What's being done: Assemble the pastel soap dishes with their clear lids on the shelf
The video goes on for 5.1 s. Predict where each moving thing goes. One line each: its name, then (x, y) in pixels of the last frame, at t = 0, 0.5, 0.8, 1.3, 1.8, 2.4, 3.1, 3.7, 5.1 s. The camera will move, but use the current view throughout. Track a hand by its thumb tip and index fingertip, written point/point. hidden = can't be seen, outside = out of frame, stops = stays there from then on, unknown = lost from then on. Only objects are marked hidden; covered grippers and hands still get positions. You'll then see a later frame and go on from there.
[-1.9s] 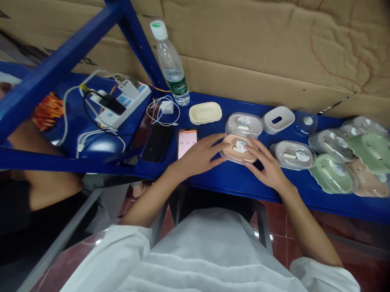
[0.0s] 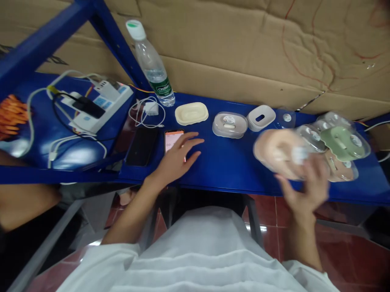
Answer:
cream soap dish tray: (191, 113) (195, 111) (197, 110) (208, 148) (224, 166) hidden hidden hidden hidden
pink soap dish body: (280, 152) (381, 178) (367, 167) stops
clear lid with sticker: (289, 153) (388, 176) (370, 165) stops
gray soap dish body: (261, 118) (261, 118) (261, 118) (261, 119) (261, 120) (221, 162) (222, 165) (225, 164) (208, 134)
clear lid with sticker: (286, 118) (286, 118) (286, 118) (286, 118) (286, 118) (286, 118) (286, 119) (244, 146) (208, 131)
left hand: (198, 152)/(204, 141) (188, 126)/(190, 122) (190, 123)/(192, 120) (198, 166)/(201, 163) (213, 180)/(219, 167) (208, 180)/(216, 170) (217, 180)/(218, 174) (219, 178)/(207, 151) (196, 140)/(198, 128)
right hand: (276, 176)/(306, 159) (366, 174)/outside (358, 176)/(385, 172) (270, 125)/(263, 124) (250, 140)/(252, 124) (219, 179)/(213, 166) (269, 115)/(286, 109) (246, 154)/(245, 136) (236, 132)/(235, 120)

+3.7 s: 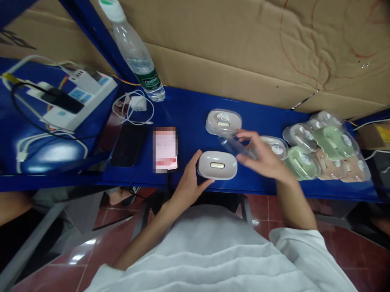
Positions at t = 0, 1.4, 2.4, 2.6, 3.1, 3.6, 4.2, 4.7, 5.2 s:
gray soap dish body: (218, 165) (200, 133) (186, 102) (186, 106) (186, 106) (188, 102) (180, 92) (173, 86) (173, 86)
clear lid with sticker: (238, 146) (201, 130) (187, 100) (187, 102) (187, 101) (180, 93) hidden hidden hidden
gray soap dish body: (224, 123) (224, 117) (223, 109) (223, 109) (223, 109) (220, 108) (234, 101) (231, 103) (231, 103)
clear lid with sticker: (223, 119) (224, 114) (224, 106) (224, 106) (223, 106) (234, 100) hidden hidden hidden
gray soap dish body: (274, 148) (274, 148) (274, 148) (274, 148) (274, 148) (274, 148) (274, 148) (249, 128) (251, 95)
clear lid with sticker: (276, 148) (276, 148) (263, 138) (261, 125) (267, 110) stops
left hand: (212, 179)/(199, 152) (187, 140)/(190, 127) (180, 111)/(183, 97) (178, 109)/(183, 102) (182, 103)/(186, 95) (190, 120)/(195, 114) (179, 106)/(181, 106) (188, 123)/(191, 117) (185, 124)/(189, 123)
right hand: (240, 155)/(238, 136) (229, 132)/(228, 119) (258, 148)/(258, 132) (253, 128)/(254, 116) (230, 115)/(226, 101) (220, 124)/(217, 116) (247, 99)/(243, 96) (248, 140)/(244, 130) (262, 114)/(260, 102)

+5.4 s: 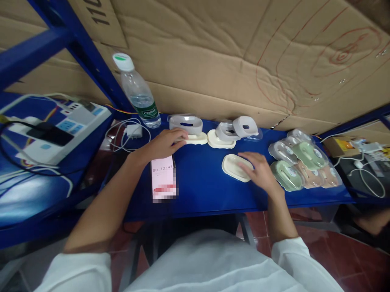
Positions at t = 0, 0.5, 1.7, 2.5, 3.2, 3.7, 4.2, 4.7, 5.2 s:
cream soap dish tray: (237, 167) (227, 152) (218, 156) stops
green soap dish body: (287, 176) (287, 176) (196, 130) (199, 126) (217, 112) (217, 114) (216, 121) stops
clear lid with sticker: (290, 173) (290, 173) (202, 119) hidden hidden hidden hidden hidden hidden
cream soap dish tray: hidden hidden hidden (193, 139) (188, 120) (181, 116) (184, 120) stops
gray soap dish body: (283, 152) (283, 152) (283, 152) (283, 152) (283, 152) (283, 152) (278, 152) (281, 158) (276, 160)
clear lid with sticker: (286, 150) (286, 150) (286, 150) (286, 150) (286, 150) (286, 150) (278, 149) (283, 156) (278, 158)
left hand: (186, 142)/(188, 141) (181, 143)/(186, 143) (199, 145)/(188, 110) (197, 142)/(185, 113) (172, 116)/(164, 112) (176, 120)/(168, 107) (187, 137)/(182, 119) (229, 192)/(240, 179) (253, 190)/(255, 173)
right hand: (239, 163)/(237, 153) (245, 161)/(234, 151) (197, 131)/(199, 109) (203, 125)/(199, 125) (222, 115)/(218, 110) (225, 116)/(221, 110) (267, 150)/(273, 140) (259, 172)/(256, 163) (275, 164)/(277, 154)

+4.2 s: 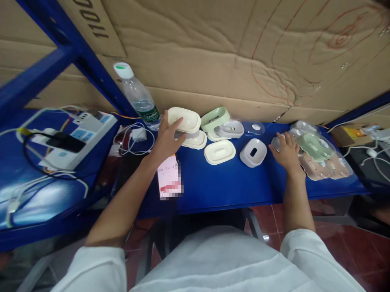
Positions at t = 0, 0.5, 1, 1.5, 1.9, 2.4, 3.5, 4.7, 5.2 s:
gray soap dish body: (280, 144) (283, 150) (280, 153) (273, 160) (246, 166) (249, 164) (267, 154) stops
clear lid with sticker: (281, 142) (286, 148) (282, 151) (276, 151) (259, 129) (272, 130) stops
cream soap dish tray: hidden hidden hidden hidden hidden hidden (213, 148) (222, 158) (222, 158)
green soap dish body: (314, 146) (314, 146) (314, 146) (314, 146) (314, 146) (314, 146) (306, 141) (232, 164) (251, 136)
clear lid with sticker: (318, 144) (318, 144) (318, 144) (318, 144) (318, 144) (318, 144) (311, 139) (275, 128) (275, 128)
left hand: (188, 136)/(182, 120) (232, 187)/(242, 174) (257, 184)/(258, 167) (282, 171)/(254, 138) (243, 165)/(219, 147) (247, 167)/(220, 144) (215, 164)/(202, 146) (236, 170)/(209, 149) (224, 155)/(201, 136)
right hand: (269, 144)/(276, 133) (262, 166)/(259, 157) (278, 157)/(280, 147) (276, 165)/(277, 150) (253, 134)/(256, 122) (251, 169)/(240, 159) (291, 143)/(310, 126) (242, 180)/(228, 160) (250, 143)/(241, 139)

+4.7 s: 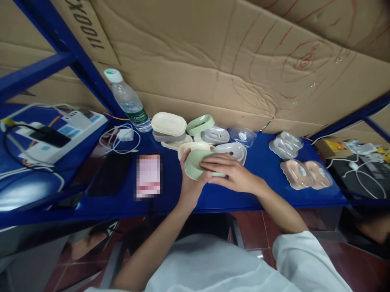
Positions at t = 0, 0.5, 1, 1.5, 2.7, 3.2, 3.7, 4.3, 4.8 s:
cream soap dish tray: (169, 123) (169, 123) (169, 123) (169, 123) (169, 123) (169, 123) (149, 146) (146, 135) (180, 119)
green soap dish body: (200, 165) (229, 142) stops
gray soap dish body: (283, 148) (283, 148) (279, 148) (268, 142) (212, 118) (200, 124) stops
clear lid with sticker: (284, 145) (284, 145) (279, 144) (268, 138) (250, 136) stops
cream soap dish tray: hidden hidden hidden hidden (172, 118) (173, 121) (157, 121) stops
left hand: (208, 172)/(188, 153) (204, 159)/(184, 140) (199, 159)/(180, 142) (229, 176)/(218, 154) (179, 119)/(162, 105) (173, 123)/(167, 115) (153, 135)/(154, 128) (149, 148)/(149, 140) (165, 125)/(168, 118)
right hand: (212, 182)/(200, 163) (230, 150)/(223, 146) (266, 154)/(273, 144) (265, 148)/(274, 136) (214, 127)/(211, 123) (204, 132)/(200, 122) (207, 167)/(202, 160) (235, 193)/(231, 188) (232, 193)/(229, 188)

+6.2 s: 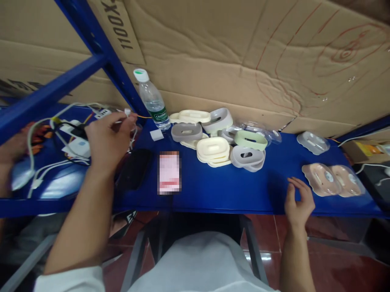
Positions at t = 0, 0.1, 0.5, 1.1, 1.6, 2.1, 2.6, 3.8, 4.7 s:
pink soap dish body: (321, 179) (321, 179) (321, 179) (321, 179) (321, 179) (309, 180) (269, 181) (234, 188) (252, 182)
clear lid with sticker: (325, 177) (325, 177) (325, 177) (325, 177) (325, 177) (312, 178) (295, 159) (281, 136) (281, 136)
white charger with cable: (139, 130) (141, 125) (150, 101) (146, 135) (155, 136) stops
left hand: (136, 118)/(137, 120) (144, 102)/(147, 104) outside (134, 157)/(146, 141) (132, 159)/(142, 147) (202, 194)/(210, 191) (269, 210)/(272, 193) (238, 203)/(230, 181) (225, 221)/(230, 199)
right hand: (289, 183)/(287, 178) (262, 175)/(260, 166) (152, 102)/(163, 97) (156, 143)/(154, 129) (281, 170)/(291, 157) (301, 179)/(316, 174) (293, 169)/(298, 158) (236, 204)/(238, 197) (254, 191)/(256, 189)

